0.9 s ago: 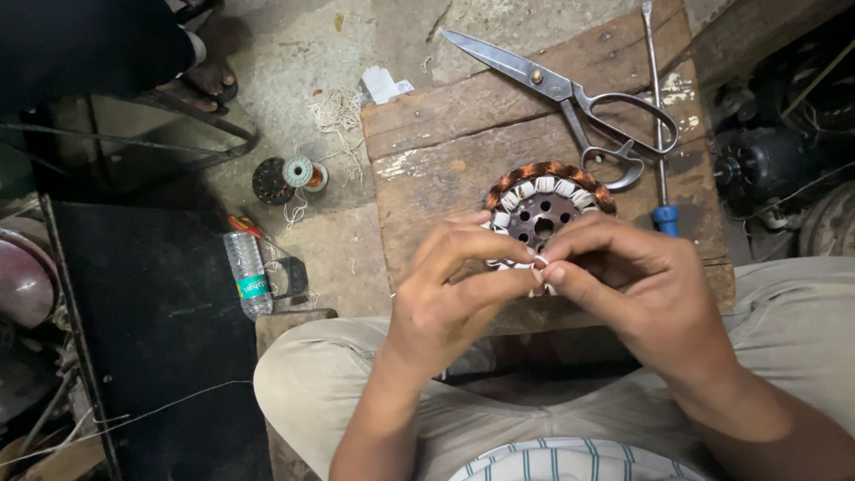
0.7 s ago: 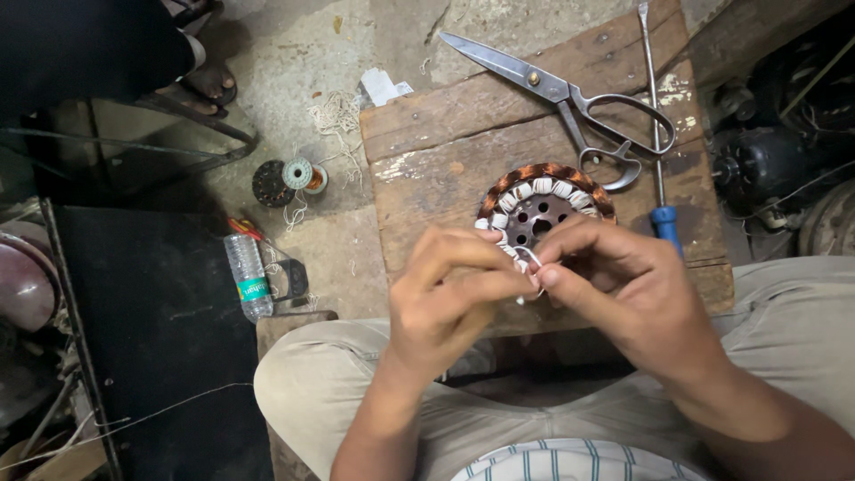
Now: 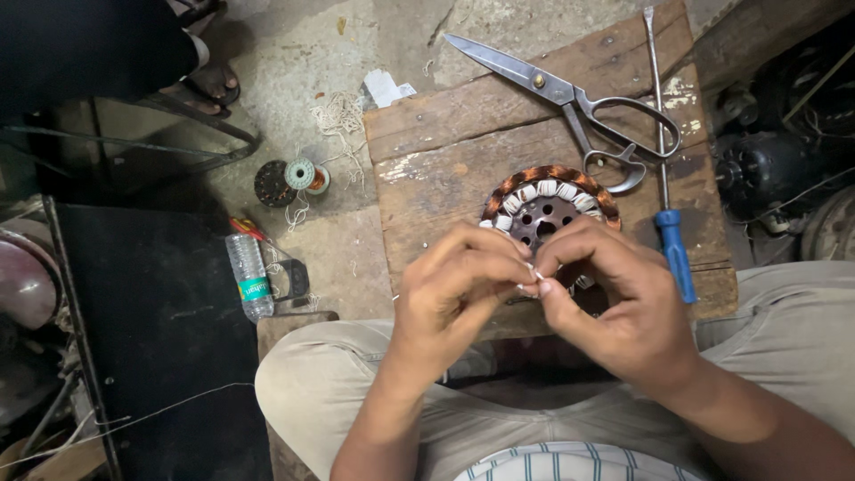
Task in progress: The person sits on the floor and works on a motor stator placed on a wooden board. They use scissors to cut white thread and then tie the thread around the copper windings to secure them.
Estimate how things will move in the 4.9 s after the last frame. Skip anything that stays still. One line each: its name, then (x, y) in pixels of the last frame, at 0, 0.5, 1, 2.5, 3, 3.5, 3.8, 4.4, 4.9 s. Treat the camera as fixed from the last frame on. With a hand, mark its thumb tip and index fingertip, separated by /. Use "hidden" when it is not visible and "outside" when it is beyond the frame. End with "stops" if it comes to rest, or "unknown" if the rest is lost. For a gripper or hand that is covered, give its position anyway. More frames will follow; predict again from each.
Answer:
short white thread: (532, 273) (527, 274) (537, 273) (531, 263) (514, 267) (519, 257) (519, 252) (526, 259) (542, 289)
left hand: (523, 285)/(524, 272) (521, 278)/(504, 265) (522, 271)/(526, 255) (504, 267)/(507, 261) (494, 266)/(514, 269) (494, 254)/(503, 256) (492, 250)/(502, 246) (520, 258)/(507, 253) (537, 301)/(519, 299)
right hand: (543, 290)/(545, 274) (543, 288)/(548, 272) (544, 270)/(558, 257) (542, 263)/(564, 249) (528, 284)/(544, 268) (531, 273)/(539, 252) (538, 254)/(536, 234) (530, 270)/(552, 253) (536, 304)/(552, 290)

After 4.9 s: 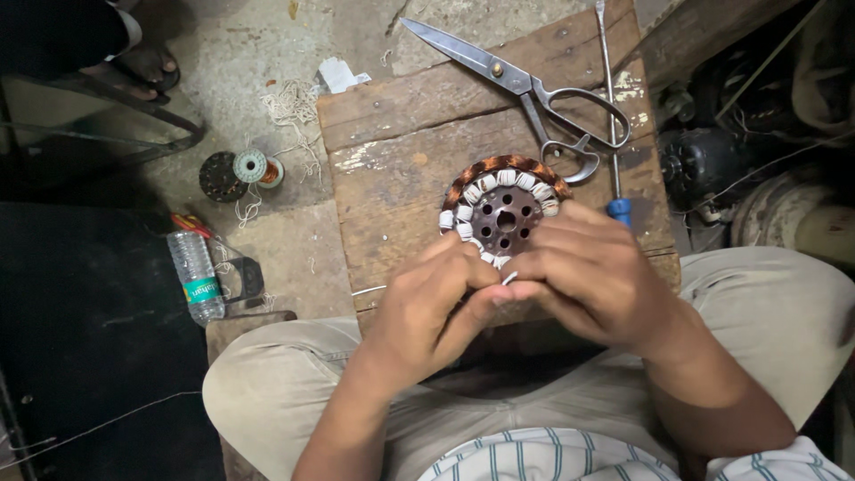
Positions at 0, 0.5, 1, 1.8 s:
short white thread: (508, 278) (478, 276) (492, 274) (538, 256)
left hand: (503, 290)/(486, 288) (450, 259)/(423, 271) (443, 259)/(435, 270) (519, 289)/(518, 263)
right hand: (503, 293)/(518, 278) (505, 306)/(520, 299) (545, 283)/(549, 291) (561, 276)/(563, 277)

